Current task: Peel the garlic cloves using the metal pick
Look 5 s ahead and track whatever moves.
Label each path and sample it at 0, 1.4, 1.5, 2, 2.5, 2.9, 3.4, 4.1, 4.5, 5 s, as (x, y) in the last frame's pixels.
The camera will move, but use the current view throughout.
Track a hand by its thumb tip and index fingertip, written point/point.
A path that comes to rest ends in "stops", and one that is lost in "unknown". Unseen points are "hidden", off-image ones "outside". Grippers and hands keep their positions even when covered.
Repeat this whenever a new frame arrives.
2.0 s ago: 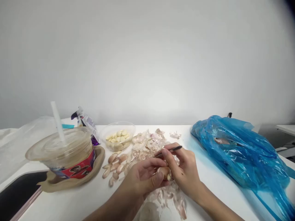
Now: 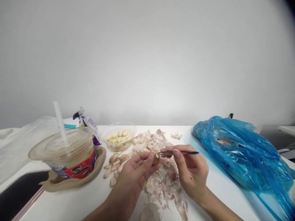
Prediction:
metal pick: (179, 153) (171, 159) (171, 159) (170, 156) (170, 157) (170, 156) (171, 157) (173, 159) stops
garlic clove: (155, 158) (153, 159) (153, 159) (151, 158) (151, 158) (149, 158) (151, 155) (150, 156) (149, 157) (153, 157)
left hand: (153, 156)/(157, 155) (154, 158)/(155, 152) (154, 158)/(155, 151) (153, 157)/(154, 151) (154, 157)/(155, 152) (153, 156)/(152, 151) (149, 154)/(150, 146) (150, 153)/(153, 148) (152, 155)/(154, 149) (153, 156)/(157, 149)
right hand: (174, 154)/(170, 152) (167, 160)/(162, 163) (167, 160)/(162, 161) (166, 158)/(161, 159) (167, 158)/(161, 161) (167, 157)/(162, 160) (166, 160)/(161, 159) (166, 162)/(161, 158) (167, 163)/(162, 159) (169, 159)/(164, 159)

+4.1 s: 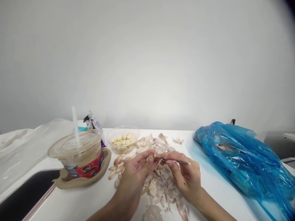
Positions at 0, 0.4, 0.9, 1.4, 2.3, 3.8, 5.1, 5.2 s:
metal pick: (175, 161) (176, 162) (176, 161) (176, 156) stops
left hand: (154, 155)/(156, 151) (155, 157)/(157, 152) (156, 158)/(161, 151) (161, 162)/(165, 154) (152, 152)/(154, 146) (156, 156)/(157, 149) (158, 160)/(159, 155) (155, 157)/(155, 152)
right hand: (169, 164)/(165, 160) (170, 165)/(166, 161) (171, 162)/(167, 161) (172, 156)/(168, 163) (172, 155)/(169, 161) (169, 157)/(164, 153) (172, 155)/(166, 156) (172, 156)/(166, 157)

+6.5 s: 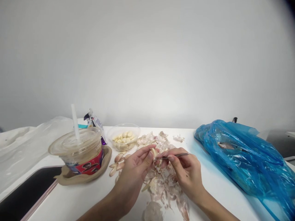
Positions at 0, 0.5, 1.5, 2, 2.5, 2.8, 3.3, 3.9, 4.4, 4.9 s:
left hand: (155, 151)/(156, 146) (154, 150)/(156, 145) (153, 152)/(155, 146) (153, 150)/(154, 145) (156, 152)/(158, 147) (159, 155)/(158, 148) stops
right hand: (170, 156)/(164, 158) (169, 159)/(165, 157) (170, 157)/(163, 161) (171, 153)/(166, 158) (171, 151)/(166, 153) (172, 152)/(167, 151) (173, 151)/(167, 152) (173, 150)/(168, 152) (171, 151)/(167, 154) (171, 151)/(167, 156)

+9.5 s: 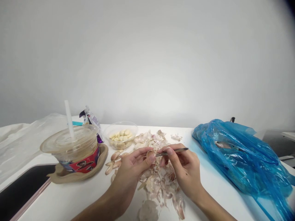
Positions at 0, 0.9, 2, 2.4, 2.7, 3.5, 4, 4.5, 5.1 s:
metal pick: (172, 152) (171, 152) (174, 151) (174, 151) (174, 151) (173, 153) (173, 150) (173, 148) (175, 146)
right hand: (168, 151)/(163, 153) (169, 151)/(165, 155) (170, 150)/(165, 152) (170, 151)/(164, 151) (170, 152)/(164, 152) (168, 153)/(163, 154) (171, 148)/(167, 153) (172, 144)/(168, 151) (173, 144)/(169, 148)

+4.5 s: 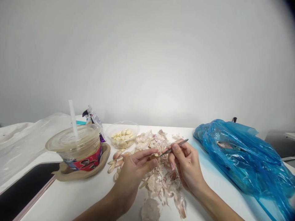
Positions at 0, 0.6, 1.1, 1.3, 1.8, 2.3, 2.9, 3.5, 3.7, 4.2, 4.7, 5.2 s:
left hand: (158, 159)/(158, 151) (156, 154)/(156, 146) (157, 155)/(158, 146) (157, 155)/(158, 146) (157, 154)/(158, 146) (158, 155)/(158, 148) (156, 153)/(157, 147) (157, 156)/(155, 148) (158, 157)/(156, 149) (159, 159)/(156, 151) (158, 155)/(155, 149) (158, 156)/(156, 149)

